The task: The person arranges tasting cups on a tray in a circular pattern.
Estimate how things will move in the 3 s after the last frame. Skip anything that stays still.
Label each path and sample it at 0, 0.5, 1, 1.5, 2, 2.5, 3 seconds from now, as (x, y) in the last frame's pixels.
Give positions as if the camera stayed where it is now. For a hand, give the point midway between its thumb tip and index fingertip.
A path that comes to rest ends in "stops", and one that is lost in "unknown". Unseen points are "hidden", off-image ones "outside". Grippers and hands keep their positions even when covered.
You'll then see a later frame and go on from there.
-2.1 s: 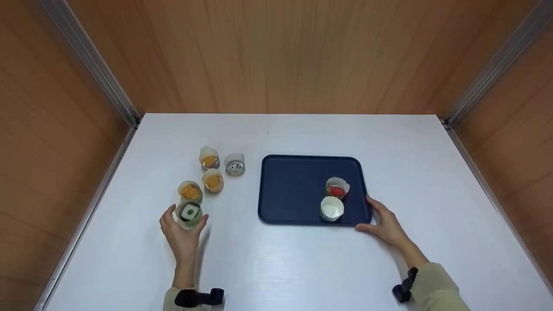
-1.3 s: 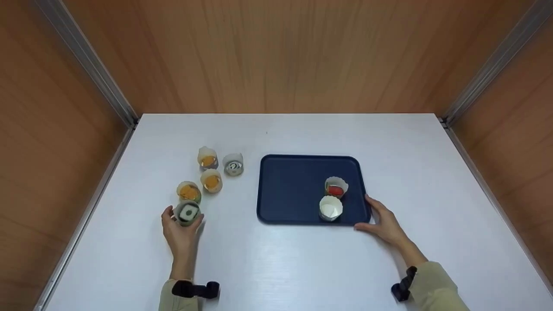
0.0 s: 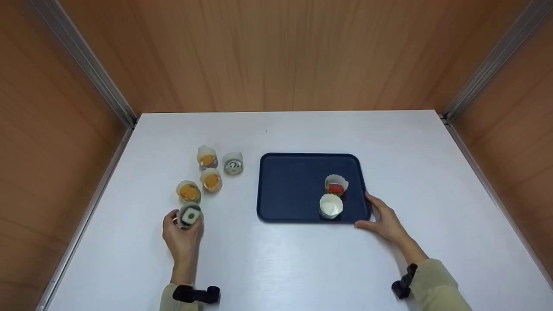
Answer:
tasting cup with green-centered sushi roll: (190, 215) (190, 215) (193, 215) (196, 214) (209, 209) (224, 203) (241, 196)

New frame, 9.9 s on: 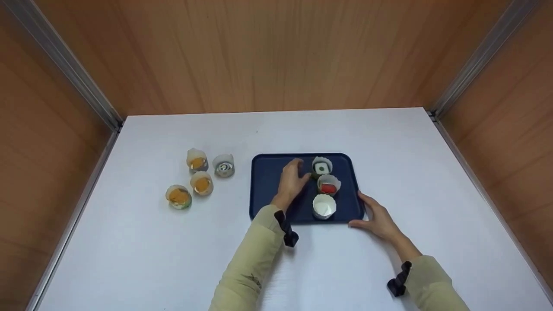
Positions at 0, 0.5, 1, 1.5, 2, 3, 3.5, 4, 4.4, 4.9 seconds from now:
left hand: (303, 168) (291, 174) (274, 179) (253, 184) (227, 191) (179, 198) stops

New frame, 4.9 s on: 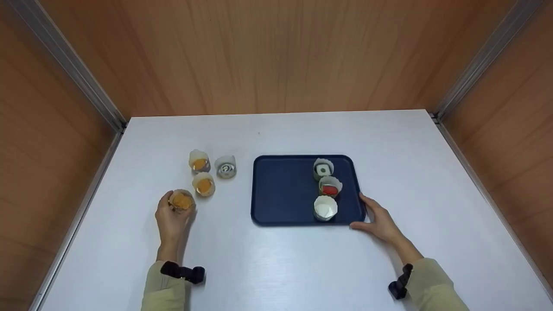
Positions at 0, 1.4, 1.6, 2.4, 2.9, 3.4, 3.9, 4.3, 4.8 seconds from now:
tasting cup with orange and green food: (181, 201) (213, 199) (222, 197) (252, 189) (271, 184) (282, 178) (290, 171) (294, 166) (297, 165)
left hand: (178, 200) (211, 198) (219, 196) (251, 188) (268, 182) (280, 177) (288, 170) (291, 164) (294, 164)

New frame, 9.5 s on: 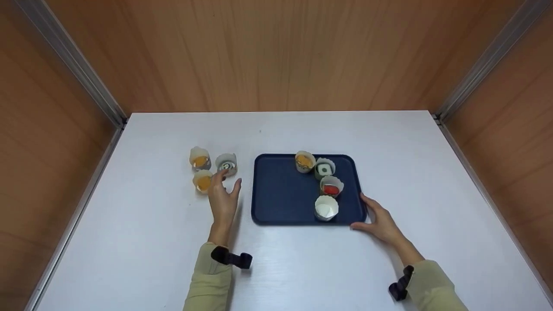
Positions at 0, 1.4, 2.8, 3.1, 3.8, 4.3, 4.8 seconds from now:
tasting cup with orange food: (203, 182) (203, 181) (208, 183) (214, 184) (236, 181) (251, 177) (263, 177)
left hand: (230, 175) (200, 181) (205, 183) (210, 184) (233, 180) (248, 178) (261, 177)

